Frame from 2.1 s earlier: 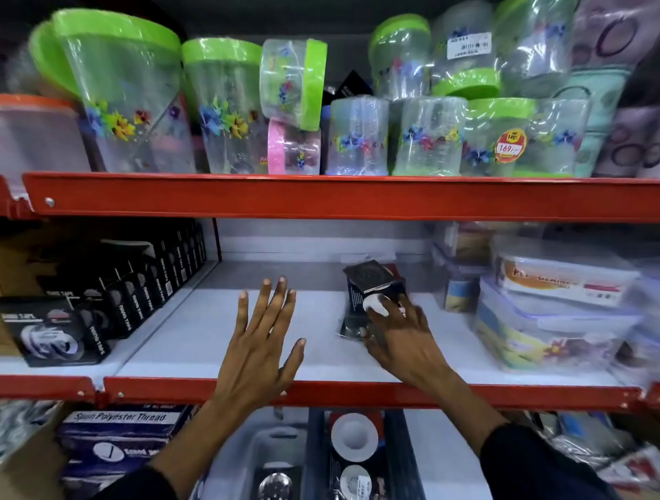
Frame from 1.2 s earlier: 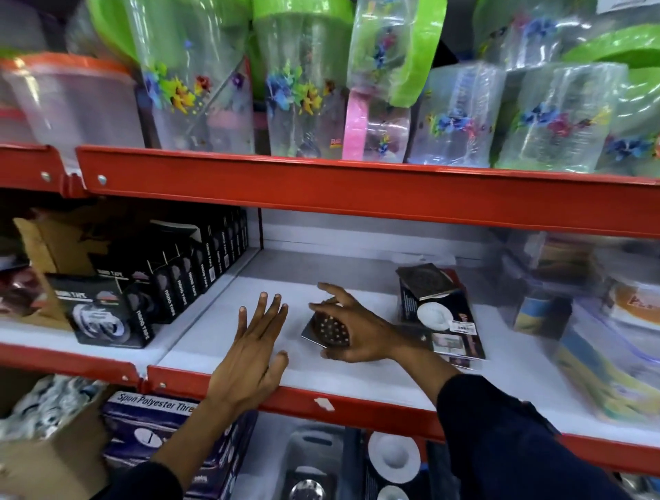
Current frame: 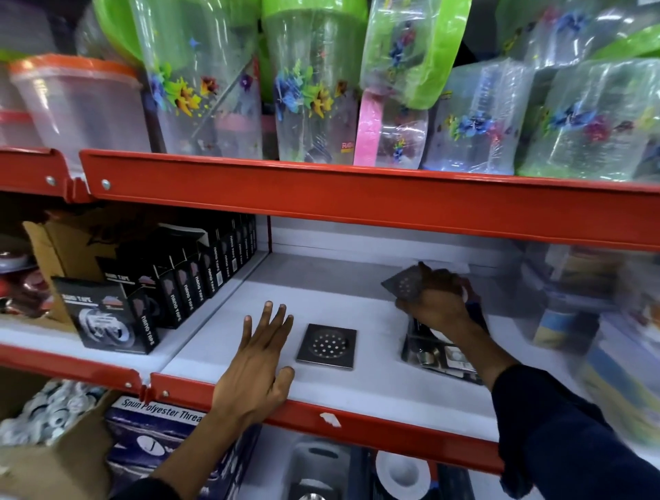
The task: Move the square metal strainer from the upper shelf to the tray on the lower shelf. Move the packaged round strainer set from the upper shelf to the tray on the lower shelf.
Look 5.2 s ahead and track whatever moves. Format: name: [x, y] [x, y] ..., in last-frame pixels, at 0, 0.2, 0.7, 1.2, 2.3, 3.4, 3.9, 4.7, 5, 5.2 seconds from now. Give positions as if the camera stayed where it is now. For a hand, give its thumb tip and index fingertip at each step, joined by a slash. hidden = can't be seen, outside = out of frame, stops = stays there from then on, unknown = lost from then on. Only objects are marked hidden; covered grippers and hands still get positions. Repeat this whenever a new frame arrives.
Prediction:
square metal strainer: [408, 283] [344, 320] [324, 344] [321, 345] [321, 345] [325, 341] outside outside outside outside
left hand: [285, 366]/[290, 313] [285, 367]/[290, 313] [285, 367]/[289, 315] [391, 355]/[385, 314] [412, 374]/[392, 323] [277, 365]/[280, 316] [278, 366]/[280, 322] [274, 369]/[277, 325] [280, 364]/[280, 322] [278, 367]/[281, 321]
right hand: [396, 302]/[412, 276] [347, 352]/[342, 296] [326, 369]/[330, 309] [439, 342]/[474, 311] [470, 391]/[498, 344] [332, 373]/[336, 308] outside/[337, 479] outside/[294, 471] [312, 405]/[313, 364] [313, 373]/[321, 318]

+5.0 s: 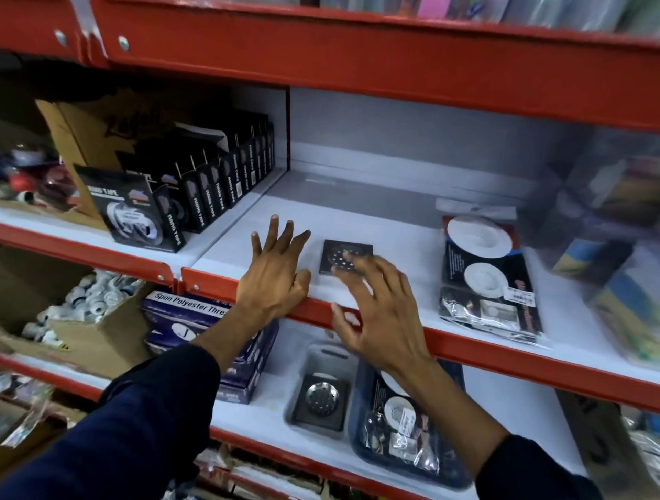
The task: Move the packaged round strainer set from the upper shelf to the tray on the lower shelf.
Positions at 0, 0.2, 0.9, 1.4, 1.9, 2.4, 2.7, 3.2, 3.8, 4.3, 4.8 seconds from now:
square metal strainer: [345, 258] [345, 258] [350, 272] [323, 387] [315, 395] [328, 400] stops
packaged round strainer set with white header: [485, 268] [485, 268] [485, 268] [485, 268] [485, 268] [485, 268] [485, 268] [503, 273] [526, 352] [460, 452] [443, 414]
left hand: [305, 267]/[304, 231] [302, 270]/[305, 230] [304, 266]/[305, 230] [300, 271]/[305, 234] [299, 272]/[305, 234] [306, 274]/[308, 236] [393, 280]/[391, 238] [457, 279]/[452, 270] [428, 397]/[427, 361] outside/[398, 476] [386, 417]/[391, 398]
right hand: [336, 303]/[339, 266] [335, 278]/[345, 229] [345, 310]/[353, 239] [318, 420]/[324, 359] [308, 409]/[314, 362] [371, 290]/[395, 240] [447, 272]/[482, 235] [542, 285]/[534, 285] [540, 442]/[566, 408] outside/[489, 488] [451, 446]/[452, 415]

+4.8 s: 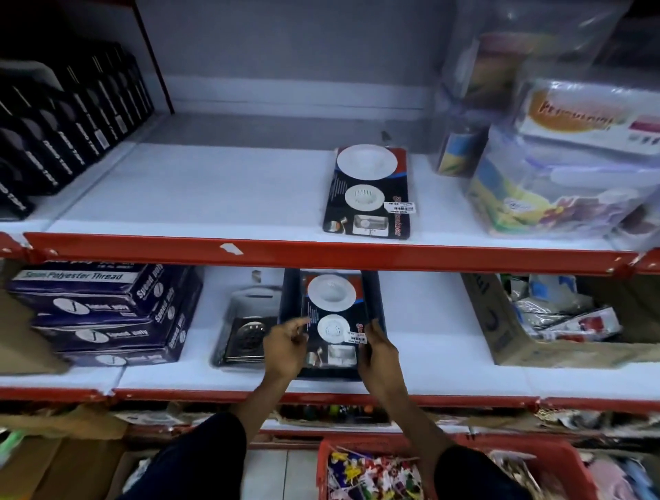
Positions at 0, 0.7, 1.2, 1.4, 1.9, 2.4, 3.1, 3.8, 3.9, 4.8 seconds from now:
packaged round strainer set with white header: [333, 318] [328, 351] [328, 351] [328, 351] [328, 351] [328, 351] hidden hidden hidden hidden
packaged round strainer set: [367, 191] [367, 191] [365, 189] [363, 186] [354, 242] [334, 363] [330, 318] [325, 314] [326, 315] [327, 329]
small gray plastic tray: [249, 328] [249, 328] [249, 328] [249, 328] [249, 328] [249, 328] [249, 328] [247, 326] [248, 327] [242, 348]
dark blue plastic tray: [332, 323] [332, 323] [332, 323] [332, 323] [332, 323] [332, 323] [332, 323] [332, 323] [332, 323] [323, 334]
left hand: [303, 337]/[308, 320] [339, 235]/[332, 187] [329, 199]/[323, 189] [322, 218]/[328, 198] [311, 292]/[311, 270] [304, 403]/[310, 389] [319, 350]/[308, 327] [259, 349]/[263, 340] [260, 350]/[266, 345] [249, 385]/[256, 390]
right hand: [364, 347]/[366, 322] [372, 222]/[379, 181] [409, 206]/[400, 185] [419, 218]/[420, 175] [414, 302]/[419, 269] [382, 410]/[377, 376] [355, 353]/[353, 328] [307, 335]/[303, 303] [306, 334]/[306, 304] [316, 395]/[319, 384]

